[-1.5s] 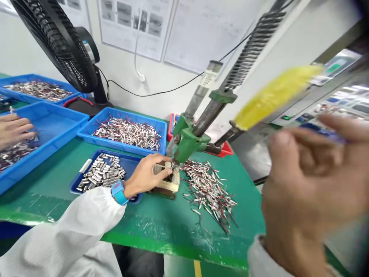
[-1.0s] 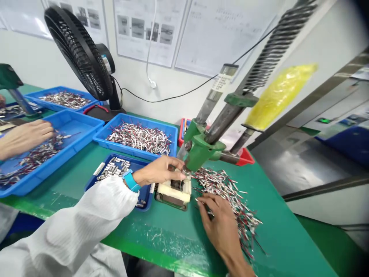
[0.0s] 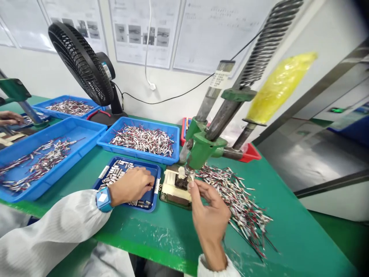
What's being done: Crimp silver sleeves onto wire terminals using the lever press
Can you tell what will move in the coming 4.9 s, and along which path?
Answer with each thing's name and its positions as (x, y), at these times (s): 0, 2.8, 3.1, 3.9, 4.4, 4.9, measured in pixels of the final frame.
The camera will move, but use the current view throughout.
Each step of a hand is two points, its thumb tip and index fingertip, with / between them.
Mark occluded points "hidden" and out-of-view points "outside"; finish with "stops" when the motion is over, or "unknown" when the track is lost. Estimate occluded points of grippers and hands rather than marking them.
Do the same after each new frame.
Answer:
red and black wire with white terminal: hidden (216, 223) (216, 212) (189, 177) (185, 179) (185, 177)
small silver sleeve: hidden hidden hidden hidden (169, 166) (184, 170)
left hand: (149, 186)/(149, 188) (188, 177)/(187, 178) (144, 169)/(148, 164) (145, 179)/(148, 180) (168, 167)/(169, 165) (183, 171)/(185, 161)
right hand: (193, 184)/(193, 182) (219, 225)/(217, 226) (217, 217)/(222, 216) (186, 176)/(185, 186) (182, 178)/(182, 189) (184, 179)/(181, 190)

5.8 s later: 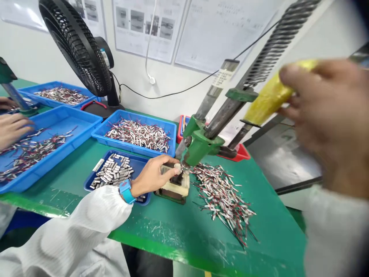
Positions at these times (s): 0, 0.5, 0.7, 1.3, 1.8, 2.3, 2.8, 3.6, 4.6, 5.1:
red and black wire with white terminal: hidden hidden hidden (206, 172) (207, 185) (186, 175) (181, 177) (182, 174) (185, 170) (183, 169)
small silver sleeve: hidden hidden hidden hidden hidden hidden (169, 167) (183, 169) (183, 168) (179, 168)
left hand: (179, 169)/(179, 166) (179, 169)/(180, 166) (179, 169)/(180, 165) (187, 173)/(185, 172) (153, 173)/(156, 162) (145, 186)/(148, 183) (166, 169)/(166, 166) (185, 169)/(185, 171) (184, 171)/(187, 162) (179, 171)/(180, 163)
right hand: (277, 99)/(292, 89) (281, 152)/(290, 141) (201, 176)/(198, 171) (207, 173)/(210, 176) (208, 185)/(207, 185) (183, 174)/(180, 182) (179, 174)/(177, 188) (179, 175)/(177, 188) (212, 174)/(214, 187) (276, 82)/(309, 67)

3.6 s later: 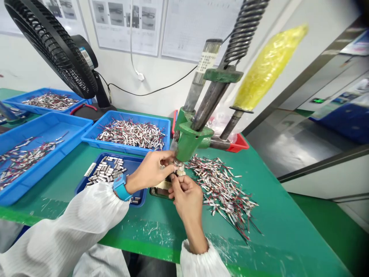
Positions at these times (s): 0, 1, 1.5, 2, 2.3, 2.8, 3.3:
press lever with yellow handle: (266, 69) (266, 69) (261, 70) (257, 62) stops
left hand: (177, 166)/(178, 168) (176, 168)/(180, 158) (171, 169)/(173, 160) (172, 168)/(172, 162) (171, 168)/(172, 161) (176, 172)/(176, 162) (157, 156)/(160, 152)
right hand: (172, 172)/(172, 186) (204, 168)/(209, 181) (258, 59)/(295, 37) unknown

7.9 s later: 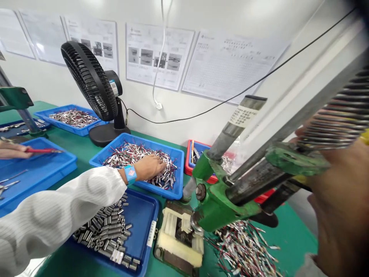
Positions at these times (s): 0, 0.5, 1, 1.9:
press lever with yellow handle: hidden hidden (366, 131) (349, 131)
left hand: (163, 171)/(161, 171) (166, 176)/(160, 176) (163, 173)/(159, 177) (171, 233)/(169, 224)

